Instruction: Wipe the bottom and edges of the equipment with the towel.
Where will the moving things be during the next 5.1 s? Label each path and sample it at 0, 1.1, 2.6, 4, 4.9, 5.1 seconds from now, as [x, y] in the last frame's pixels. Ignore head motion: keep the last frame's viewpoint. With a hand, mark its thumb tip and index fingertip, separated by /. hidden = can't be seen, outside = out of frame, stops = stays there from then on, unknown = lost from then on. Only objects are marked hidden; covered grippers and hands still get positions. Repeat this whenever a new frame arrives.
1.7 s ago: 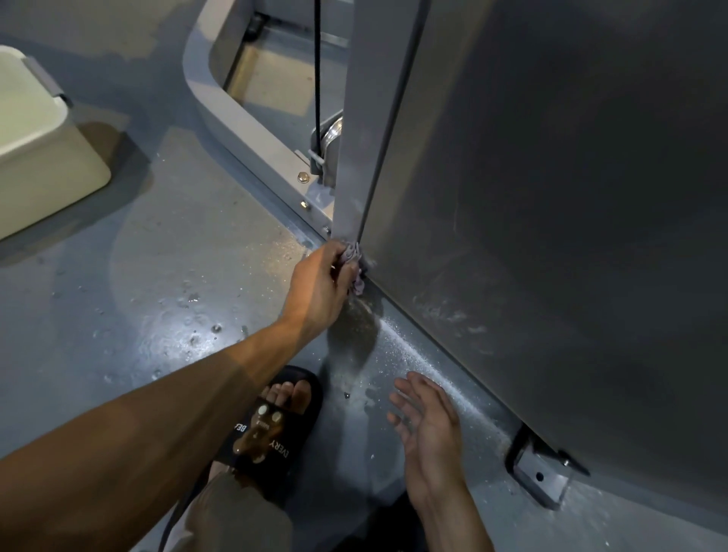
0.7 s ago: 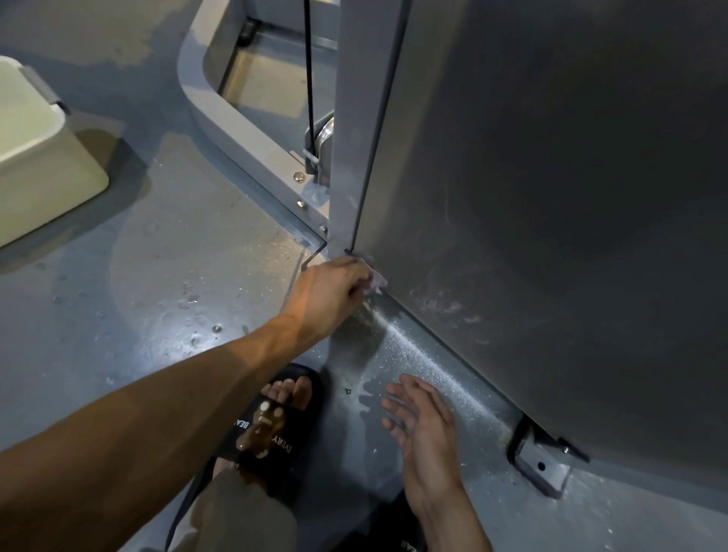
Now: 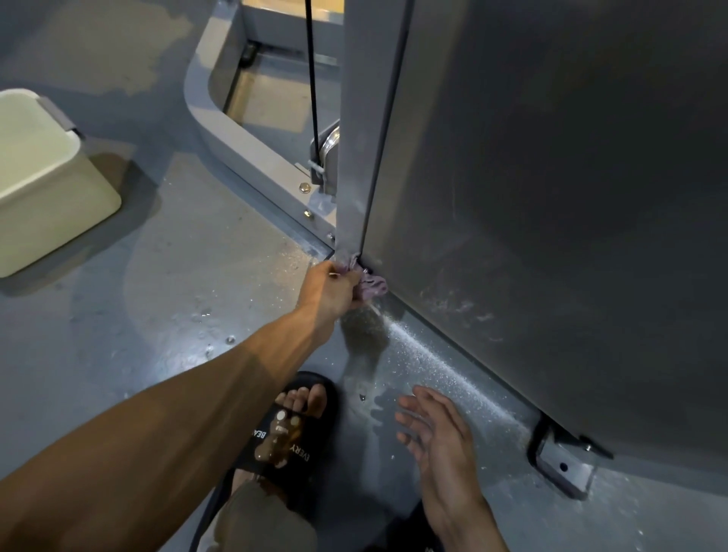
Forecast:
small purple towel: [367, 283] [379, 274] [405, 208] [488, 251] [572, 290] [622, 352]
left hand: [357, 274]/[355, 271] [368, 263]/[370, 262] [386, 189]/[386, 189] [458, 262]/[490, 260] [555, 296]/[558, 306] [584, 357]/[596, 365]
right hand: [417, 397]/[411, 389] [428, 377]/[418, 360] [479, 374]/[490, 284] [569, 409]/[581, 364] [612, 440]/[620, 405] [612, 445]/[620, 410]

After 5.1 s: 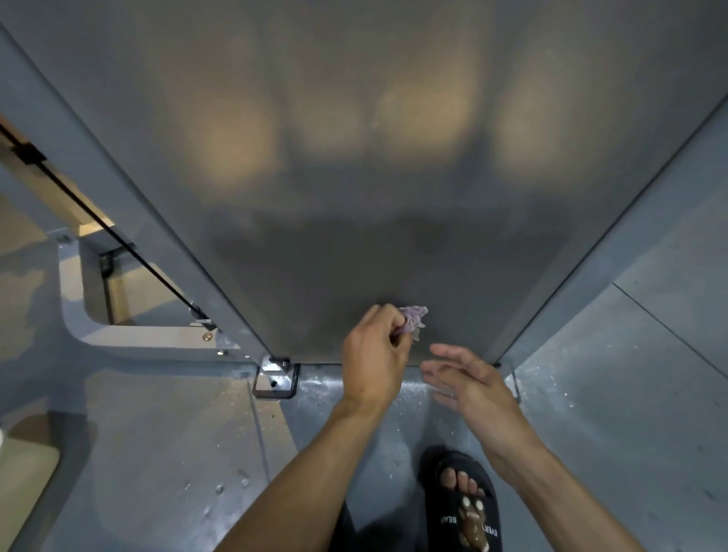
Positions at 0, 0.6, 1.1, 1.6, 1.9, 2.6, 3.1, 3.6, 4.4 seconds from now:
small purple towel: [412, 320] [431, 310] [412, 312] [405, 380] [384, 371] [364, 319] [367, 331] [372, 364] [373, 364]
left hand: [404, 333]/[400, 337] [415, 318]/[416, 324] [402, 320]/[403, 320] [399, 383]/[395, 376] [378, 381]/[375, 376] [338, 400]/[345, 386] [336, 386]/[343, 370] [334, 392]/[341, 375] [328, 393]/[339, 377]
right hand: [435, 370]/[427, 350] [435, 369]/[430, 350] [433, 371]/[428, 351] [429, 369]/[411, 392] [387, 371]/[385, 373] [368, 321]/[367, 322] [384, 332]/[381, 335] [377, 363]/[371, 367] [381, 363]/[375, 364]

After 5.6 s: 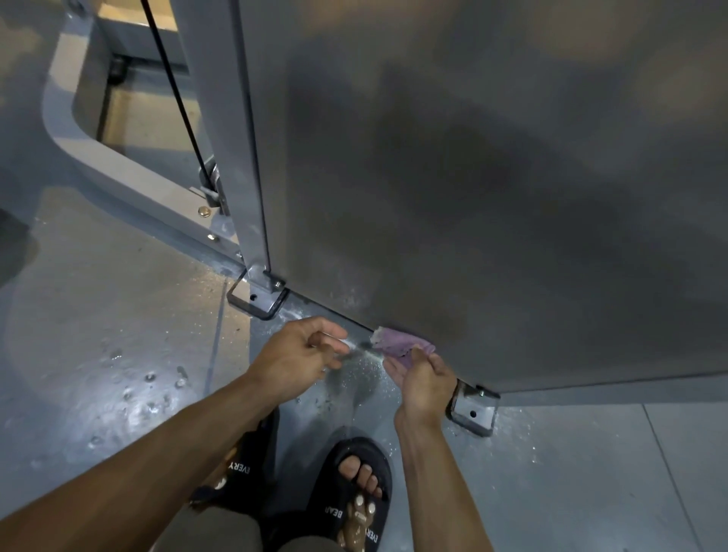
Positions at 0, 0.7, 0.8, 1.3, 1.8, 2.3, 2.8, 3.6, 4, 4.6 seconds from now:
small purple towel: [399, 344] [412, 346] [396, 348] [370, 336] [348, 328] [300, 300] [308, 308] [304, 291] [316, 265] [311, 300]
left hand: [325, 350]/[345, 340] [332, 350]/[354, 341] [331, 350]/[351, 341] [323, 353]/[343, 344] [293, 342]/[309, 333] [276, 333]/[291, 320] [264, 327]/[274, 315] [243, 333]/[260, 316] [241, 335]/[260, 322] [267, 324]/[279, 315]
right hand: [413, 352]/[404, 347] [425, 354]/[412, 346] [410, 358]/[402, 350] [379, 341]/[379, 358] [353, 335]/[348, 333] [308, 305]/[295, 303] [321, 314]/[312, 310] [309, 297]/[303, 294] [321, 281]/[312, 271] [318, 306]/[306, 298]

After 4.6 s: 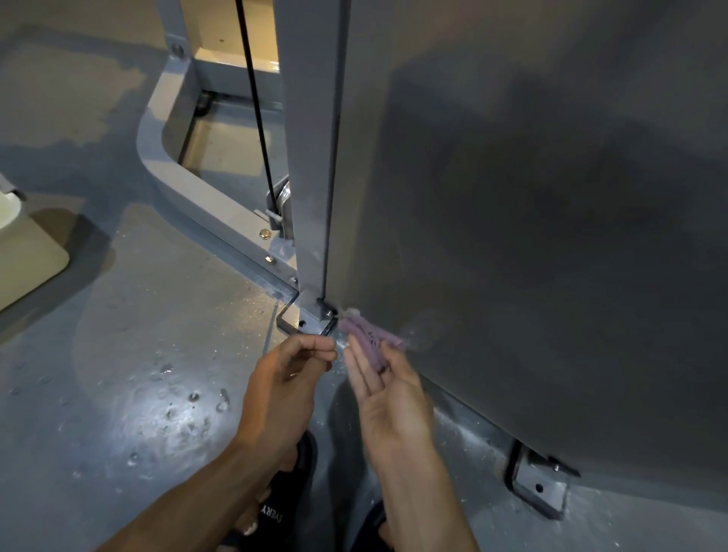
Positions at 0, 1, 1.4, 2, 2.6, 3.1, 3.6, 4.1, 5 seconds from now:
small purple towel: [369, 336] [404, 330] [422, 324] [432, 343] [420, 347] [415, 353] [390, 334] [385, 325] [347, 344]
left hand: [320, 358]/[334, 349] [326, 358]/[339, 353] [319, 357]/[334, 352] [322, 358]/[335, 352] [324, 359]/[339, 353] [325, 361]/[339, 355] [323, 359]/[338, 352] [325, 361]/[342, 353] [345, 334]/[351, 349]
right hand: [376, 343]/[363, 333] [420, 337]/[411, 339] [444, 333]/[427, 331] [456, 353]/[436, 353] [445, 352]/[428, 356] [442, 357]/[424, 356] [407, 348]/[402, 347] [396, 341]/[389, 337] [352, 354]/[346, 345]

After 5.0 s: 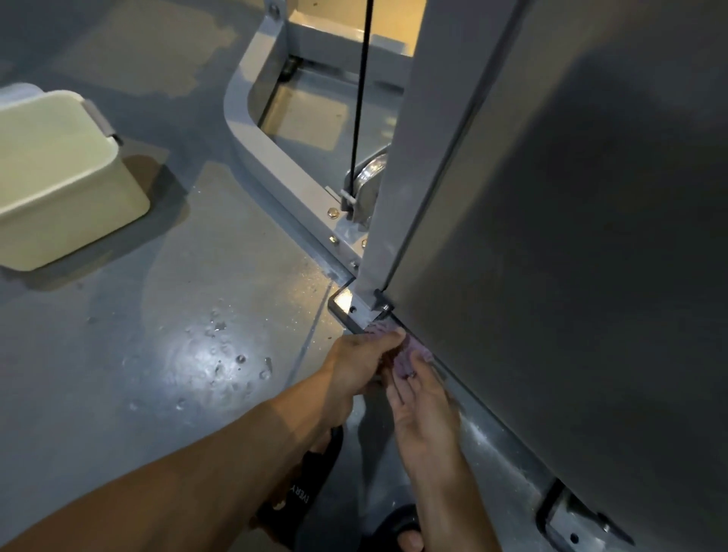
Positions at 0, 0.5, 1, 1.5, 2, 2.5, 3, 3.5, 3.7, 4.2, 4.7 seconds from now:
small purple towel: [402, 345] [372, 293] [332, 331] [327, 271] [342, 286] [356, 300] [363, 310] [373, 316] [377, 318] [386, 322] hidden
left hand: [402, 334]/[405, 351] [366, 277]/[367, 293] [335, 323]/[330, 336] [329, 256]/[333, 269] [345, 281]/[347, 295] [344, 299]/[346, 305] [356, 292]/[357, 302] [369, 304]/[377, 306] [373, 314]/[376, 314] [374, 316]/[376, 318] [372, 338]/[384, 332]
right hand: [406, 356]/[400, 346] [401, 369]/[392, 361] [376, 348]/[370, 343] [379, 348]/[368, 342] [371, 362]/[360, 356] [371, 373]/[361, 365] [373, 381]/[362, 372] [373, 384]/[361, 377] [370, 383]/[357, 377] [375, 386]/[363, 379] [370, 388]/[357, 382]

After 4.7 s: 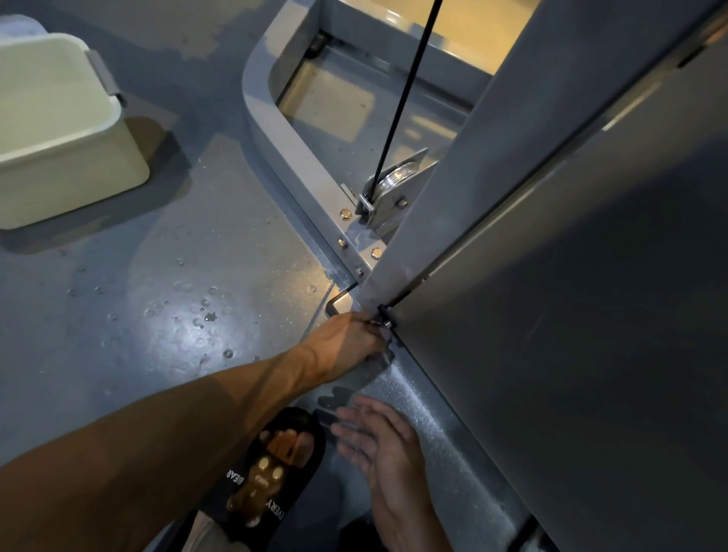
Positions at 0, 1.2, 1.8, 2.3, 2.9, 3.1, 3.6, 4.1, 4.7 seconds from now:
small purple towel: hidden [352, 335] [356, 300] [357, 299] [356, 306] [362, 303] [372, 287] [373, 272] [369, 300]
left hand: [368, 351]/[381, 345] [339, 326]/[343, 323] [352, 295]/[353, 305] [357, 288]/[358, 292] [346, 303]/[347, 298] [357, 298]/[357, 292] [362, 281]/[363, 272] [364, 266]/[371, 256] [369, 295]/[368, 287]
right hand: [363, 412]/[350, 403] [392, 388]/[381, 371] [385, 380]/[372, 373] [382, 381]/[368, 374] [381, 386]/[366, 376] [377, 386]/[362, 375] [379, 388]/[363, 378] [403, 367]/[397, 344] [399, 372]/[393, 346]

